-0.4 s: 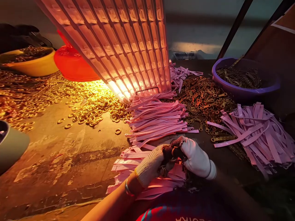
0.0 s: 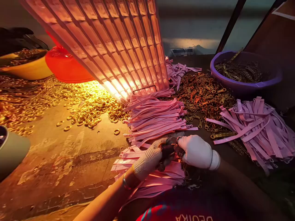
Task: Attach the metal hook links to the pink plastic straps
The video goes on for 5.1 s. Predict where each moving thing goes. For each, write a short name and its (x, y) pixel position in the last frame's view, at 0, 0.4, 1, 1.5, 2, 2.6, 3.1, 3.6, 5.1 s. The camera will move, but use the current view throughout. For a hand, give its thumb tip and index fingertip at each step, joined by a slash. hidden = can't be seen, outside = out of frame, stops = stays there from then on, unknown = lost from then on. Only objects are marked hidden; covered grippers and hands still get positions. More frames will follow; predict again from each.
handful of brass rings: (164, 162) (167, 161) (164, 148) (161, 138) (162, 160) hidden hidden (162, 152) (163, 159)
metal hook link: (177, 144) (181, 144) (184, 132) (182, 131) (177, 143) (176, 142) (179, 143) hidden hidden
pink plastic strap: hidden hidden (157, 111) (158, 122) (151, 180) (152, 174) (157, 169) (176, 149) hidden
metal hook link: hidden hidden hidden hidden hidden hidden hidden (201, 114) (186, 137)
left hand: (177, 149)/(173, 153) (181, 141)/(175, 148) (174, 112)/(175, 111) (174, 125)/(170, 127) (174, 141)/(168, 150) (173, 148)/(171, 153) (173, 148)/(175, 146) (166, 139)/(172, 138) (167, 143)/(172, 147)
right hand: (181, 150)/(180, 149) (180, 155)/(183, 149) (189, 140)/(184, 136) (186, 142)/(177, 133) (182, 144)/(181, 153) (181, 147)/(177, 146) (184, 144)/(183, 143) (200, 120)/(197, 120) (183, 141)/(183, 136)

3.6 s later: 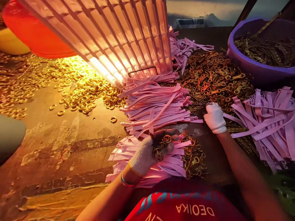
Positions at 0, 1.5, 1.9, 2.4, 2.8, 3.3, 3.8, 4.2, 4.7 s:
handful of brass rings: (161, 149) (162, 158) (168, 166) hidden hidden hidden (153, 164) (158, 165) hidden
metal hook link: (208, 106) (190, 135) (184, 139) (181, 141) (187, 130) (188, 132) (174, 137) (178, 140) (178, 140)
pink plastic strap: hidden hidden hidden hidden hidden (149, 95) (128, 156) (138, 181) (140, 182)
left hand: (166, 134)/(173, 133) (168, 141)/(173, 145) (178, 143)/(173, 151) (177, 141)/(171, 148) (176, 103)/(175, 104) (176, 92)/(176, 91) (166, 140)/(162, 149) (172, 144)/(167, 156) (171, 143)/(166, 154)
right hand: (206, 112)/(203, 112) (186, 140)/(187, 133) (183, 145)/(180, 135) (182, 149)/(181, 144) (190, 141)/(187, 140) (194, 143)/(186, 137) (179, 144)/(175, 139) (182, 144)/(180, 142) (179, 145)/(177, 139)

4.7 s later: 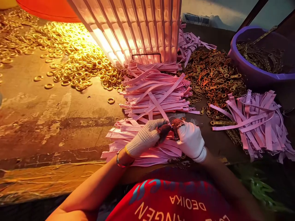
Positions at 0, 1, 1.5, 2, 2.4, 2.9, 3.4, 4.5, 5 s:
handful of brass rings: hidden hidden hidden (160, 140) (163, 147) (161, 149) (155, 142) (160, 140) hidden
pink plastic strap: (141, 153) (145, 152) (154, 147) hidden hidden hidden hidden hidden hidden
metal hook link: hidden hidden hidden (201, 110) (184, 124) (184, 133) (187, 125) (180, 125) (182, 124)
left hand: (171, 124)/(165, 134) (172, 130)/(171, 135) (148, 121)/(149, 121) (171, 126)/(176, 125) (177, 128)/(178, 128) (179, 133)/(181, 132) (166, 127)/(170, 128) (179, 122)/(174, 128) (188, 77)/(185, 77)
right hand: (177, 129)/(175, 123) (179, 132)/(178, 131) (197, 126)/(196, 122) (204, 115)/(202, 112) (184, 130)/(180, 119) (181, 137)/(180, 122) (186, 127)/(186, 118) (179, 130)/(179, 130) (188, 134)/(180, 126)

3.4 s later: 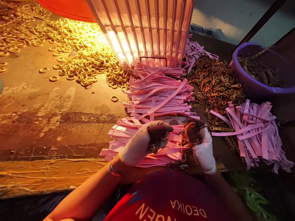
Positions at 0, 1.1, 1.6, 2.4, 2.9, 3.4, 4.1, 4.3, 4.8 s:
handful of brass rings: (158, 142) (162, 141) hidden hidden hidden hidden hidden (161, 134) (161, 142)
metal hook link: (189, 128) (182, 128) (183, 127) (182, 122) (182, 122) hidden hidden hidden hidden
pink plastic strap: hidden hidden (160, 81) (132, 128) (137, 125) (145, 137) (153, 151) hidden hidden
left hand: (169, 129)/(172, 130) (182, 125)/(176, 130) (191, 83)/(188, 83) (182, 122)/(173, 129) (188, 137)/(183, 137) unknown
right hand: (188, 130)/(188, 121) (180, 133)/(181, 133) (188, 137)/(181, 129) (187, 130)/(182, 129) (190, 126)/(184, 128) unknown

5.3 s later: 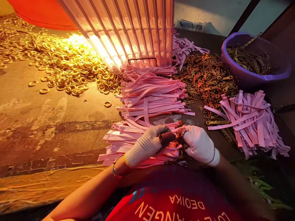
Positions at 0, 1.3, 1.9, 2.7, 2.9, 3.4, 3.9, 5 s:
handful of brass rings: hidden hidden hidden hidden hidden (151, 148) (155, 157) (159, 158)
metal hook link: (180, 131) (180, 116) (175, 131) (182, 139) hidden hidden hidden hidden
pink plastic strap: hidden (137, 119) (138, 120) (162, 137) (157, 134) hidden hidden hidden
metal hook link: hidden hidden hidden hidden hidden (199, 109) (185, 135) (179, 137)
left hand: (175, 135)/(170, 143) (175, 117)/(172, 120) (174, 140)/(171, 144) unknown
right hand: (184, 141)/(178, 136) (184, 120)/(177, 115) (180, 135)/(178, 137) (185, 145)/(185, 145) (191, 132)/(190, 129) (200, 113)/(200, 111) (183, 147)/(179, 140) (176, 146)/(182, 146)

